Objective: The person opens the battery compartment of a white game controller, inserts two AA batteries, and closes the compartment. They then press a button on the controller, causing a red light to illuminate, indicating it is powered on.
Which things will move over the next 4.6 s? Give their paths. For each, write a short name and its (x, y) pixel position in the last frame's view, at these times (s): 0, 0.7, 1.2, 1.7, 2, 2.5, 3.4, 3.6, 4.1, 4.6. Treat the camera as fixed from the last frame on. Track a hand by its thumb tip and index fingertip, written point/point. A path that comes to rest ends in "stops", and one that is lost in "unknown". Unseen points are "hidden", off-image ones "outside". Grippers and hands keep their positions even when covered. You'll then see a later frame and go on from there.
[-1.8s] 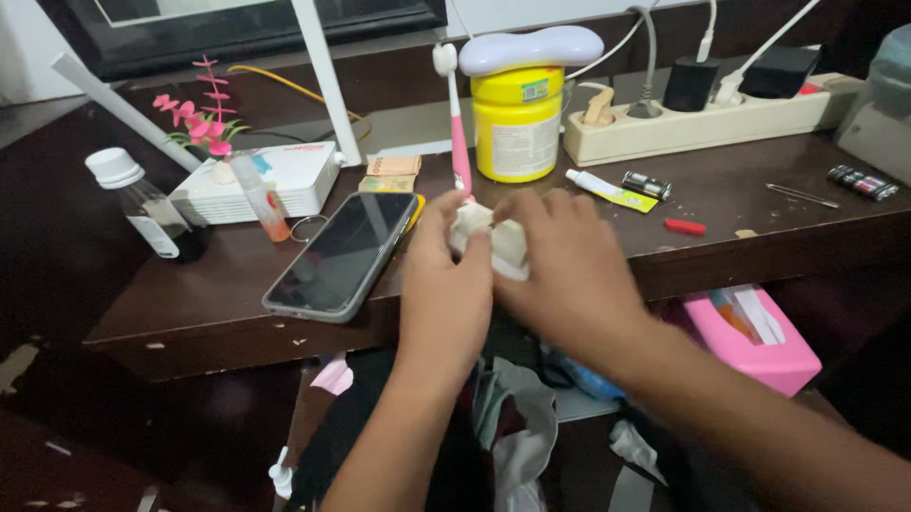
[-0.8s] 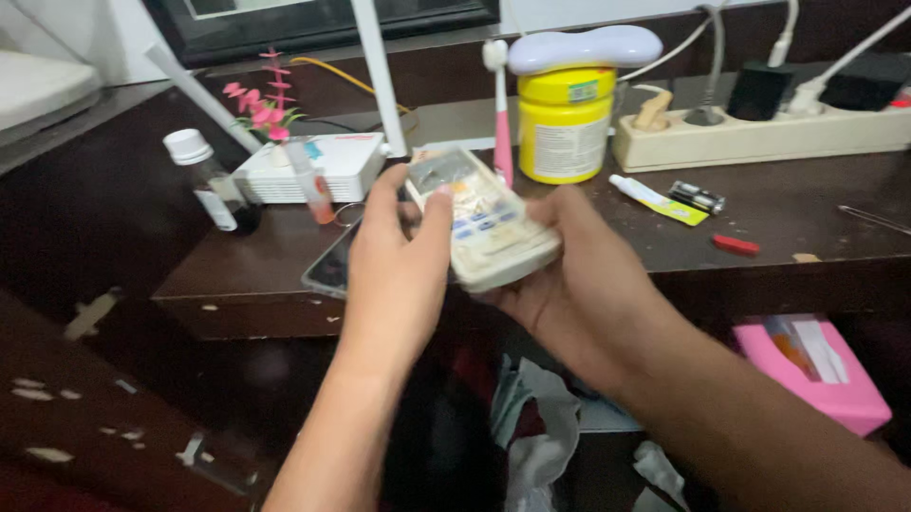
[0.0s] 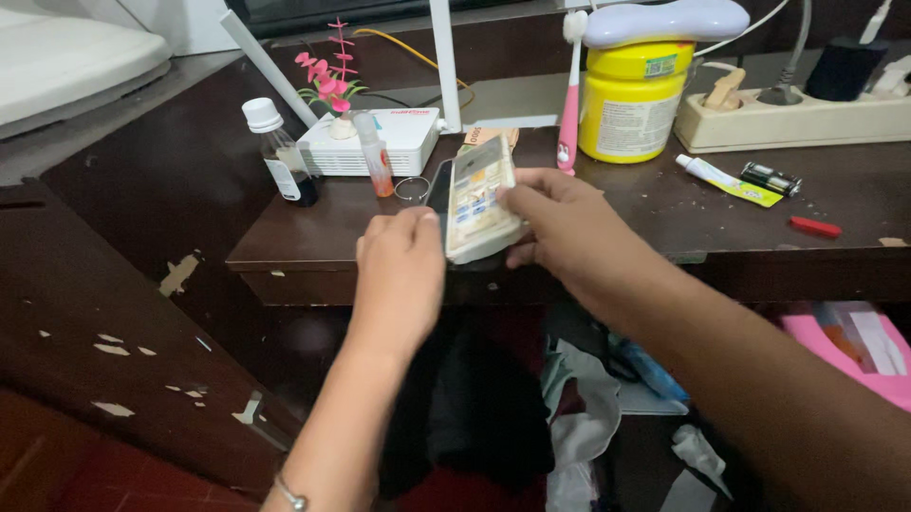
yellowed white remote control: (481, 199) (471, 196) (451, 211) stops
white game controller: (665, 21) (665, 21) (665, 21) (677, 12) (671, 15) (752, 75) (708, 174) (700, 188) (727, 200) (698, 194)
left hand: (427, 216)/(430, 210) (513, 233)/(434, 163) (694, 115)/(667, 49) (721, 103)/(672, 46) (709, 117)/(667, 61) (704, 30)/(721, 44) (683, 158)/(660, 139) (675, 170)/(655, 154) (703, 171)/(664, 167) (665, 169)/(633, 169)
right hand: (506, 194)/(489, 193) (537, 196)/(530, 181) (746, 62)/(768, 20) outside outside (859, 75)/(855, 51) (846, 170)/(833, 152) (831, 189)/(820, 171) (852, 182)/(815, 177) (804, 176)/(769, 165)

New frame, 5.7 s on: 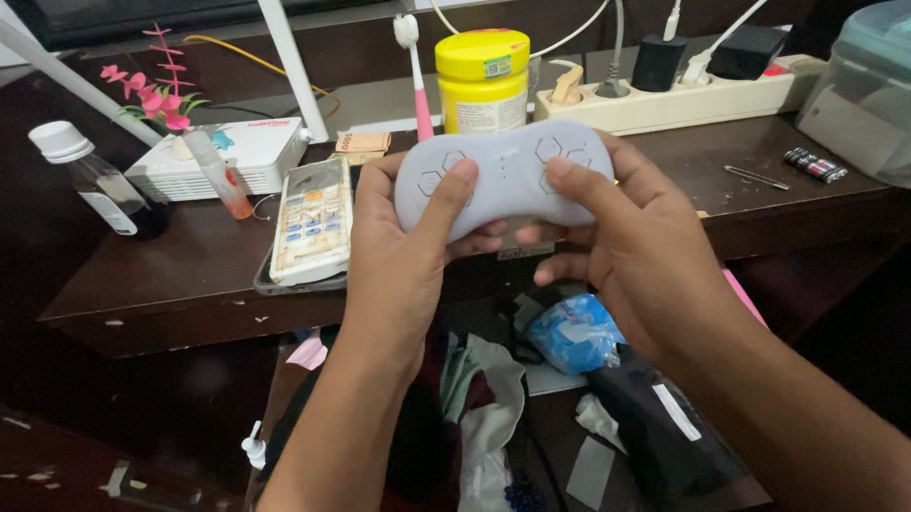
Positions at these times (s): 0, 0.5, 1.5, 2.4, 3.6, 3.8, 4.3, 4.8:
white game controller: (503, 178) (463, 183) (502, 213) (469, 229) (465, 224) (454, 226) (416, 223) (318, 223)
left hand: (461, 165)/(442, 160) (393, 157)/(433, 143) (429, 181)/(445, 159) (470, 175)/(479, 166) (454, 173)/(462, 156) (446, 176)/(452, 160) (410, 178)/(414, 157) (311, 197)/(322, 169)
right hand: (556, 163)/(545, 136) (477, 283)/(481, 201) (530, 212)/(523, 194) (495, 253)/(500, 186) (482, 249)/(492, 199) (468, 253)/(482, 198) (418, 248)/(438, 195) (340, 255)/(366, 218)

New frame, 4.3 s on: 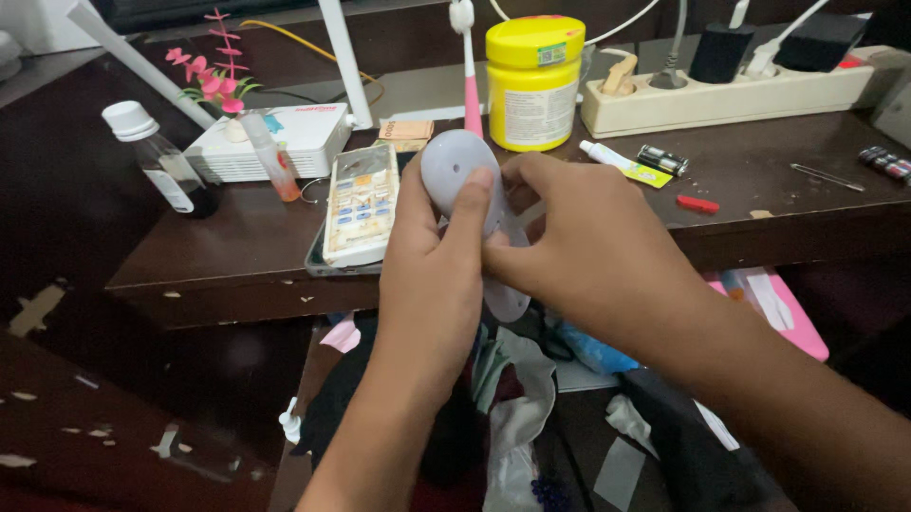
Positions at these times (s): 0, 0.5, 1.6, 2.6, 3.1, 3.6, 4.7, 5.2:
white game controller: (475, 213) (386, 208) (7, 344) outside outside (94, 345) (78, 395) (63, 351)
white battery cover: hidden hidden hidden hidden hidden (50, 334) (38, 417) hidden
left hand: (476, 167)/(476, 148) (385, 180)/(391, 155) outside outside outside outside (73, 434)/(8, 372) (113, 397)/(1, 374)
right hand: (477, 239)/(496, 187) (405, 239)/(429, 206) (97, 367)/(97, 320) outside outside (145, 311)/(146, 264) (34, 363)/(93, 317) (11, 360)/(52, 316)

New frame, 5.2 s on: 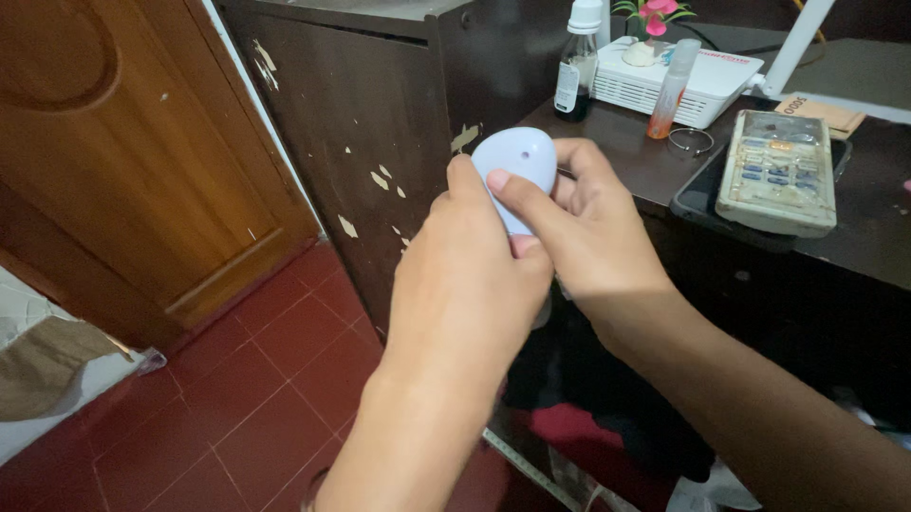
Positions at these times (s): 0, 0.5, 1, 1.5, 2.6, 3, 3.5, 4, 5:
white game controller: (517, 188) (523, 159) (526, 159) (557, 206) (528, 252) (554, 248) (784, 250) outside outside
white battery cover: hidden hidden hidden (512, 171) (455, 176) (487, 167) (716, 104) outside outside
left hand: (531, 237)/(473, 183) (526, 241)/(462, 158) (529, 238)/(470, 170) (512, 197)/(492, 177) (429, 203)/(451, 194) (458, 185)/(484, 181) (665, 119)/(712, 117) outside outside
right hand: (501, 176)/(513, 160) (512, 170)/(491, 169) (517, 174)/(499, 174) (578, 162)/(543, 167) (591, 233)/(559, 223) (614, 241)/(597, 185) (897, 261)/(869, 203) outside unknown

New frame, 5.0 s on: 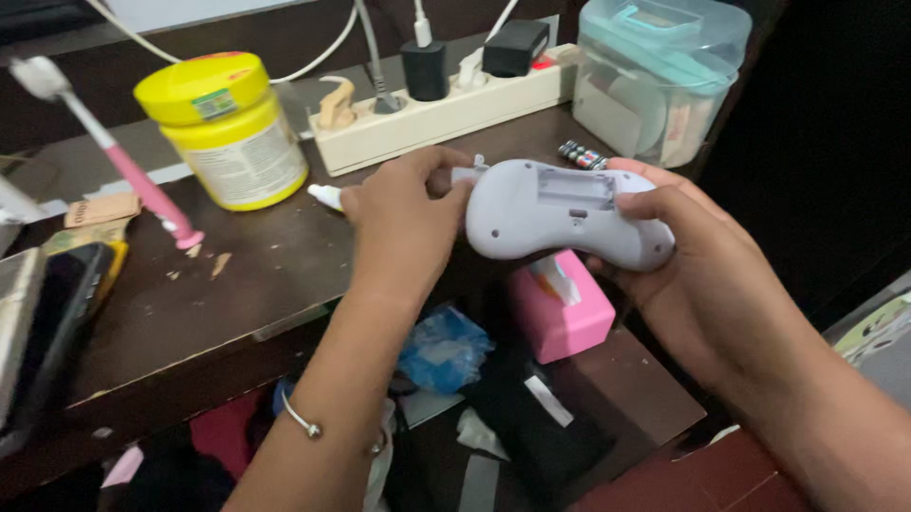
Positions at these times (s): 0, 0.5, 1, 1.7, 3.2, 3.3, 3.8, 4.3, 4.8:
white game controller: (569, 212) (641, 175) (672, 156) (640, 161) (533, 164) (512, 158) (463, 151) (451, 146) (466, 144)
white battery cover: (467, 175) (513, 162) stops
left hand: (473, 185)/(463, 169) (528, 96)/(514, 108) (671, 143)/(631, 114) (626, 157)/(593, 124) (502, 153)/(481, 122) (481, 152)/(462, 120) (430, 145)/(416, 119) (415, 140)/(405, 116) (433, 138)/(423, 112)
right hand: (632, 197)/(602, 171) (712, 155)/(667, 133) (737, 140)/(702, 119) (736, 99)/(783, 67) (515, 82)/outside (499, 97)/(460, 16) (487, 94)/(438, 12) (475, 99)/outside (469, 96)/(573, 55)

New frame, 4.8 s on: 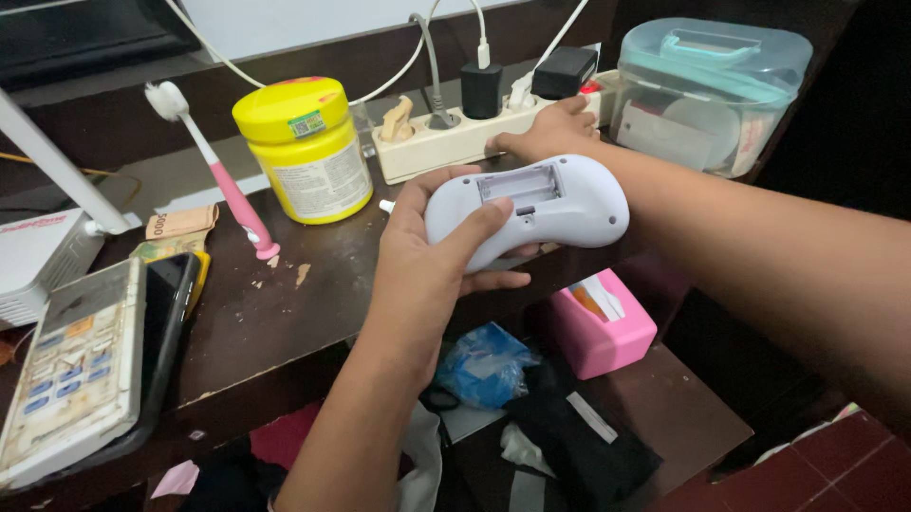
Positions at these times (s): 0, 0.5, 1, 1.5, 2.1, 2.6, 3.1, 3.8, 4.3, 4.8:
white game controller: (527, 206) (589, 223) (670, 223) (671, 233) (686, 222) (687, 230) (700, 229) (711, 231) (760, 250) (757, 246)
black and silver battery: (650, 171) (650, 171) (650, 171) (657, 175) (768, 175) (749, 186) (703, 196) (708, 195) (706, 209) (691, 227)
left hand: (500, 203)/(479, 177) (568, 217)/(540, 185) (648, 215)/(613, 184) (651, 226)/(617, 193) (655, 236)/(626, 185) (677, 254)/(632, 199) (705, 267)/(685, 189) (723, 231)/(693, 191) (717, 211)/(707, 178) (697, 225)/(723, 197)
right hand: (493, 149)/(587, 107) (657, 126)/(652, 116) (679, 188)/(690, 179) (680, 186)/(690, 177) (828, 195)/(817, 179) (817, 199)/(804, 176) (774, 202)/(761, 171) (773, 186)/(785, 159) (754, 218)/(761, 182) (787, 189)/(833, 125)

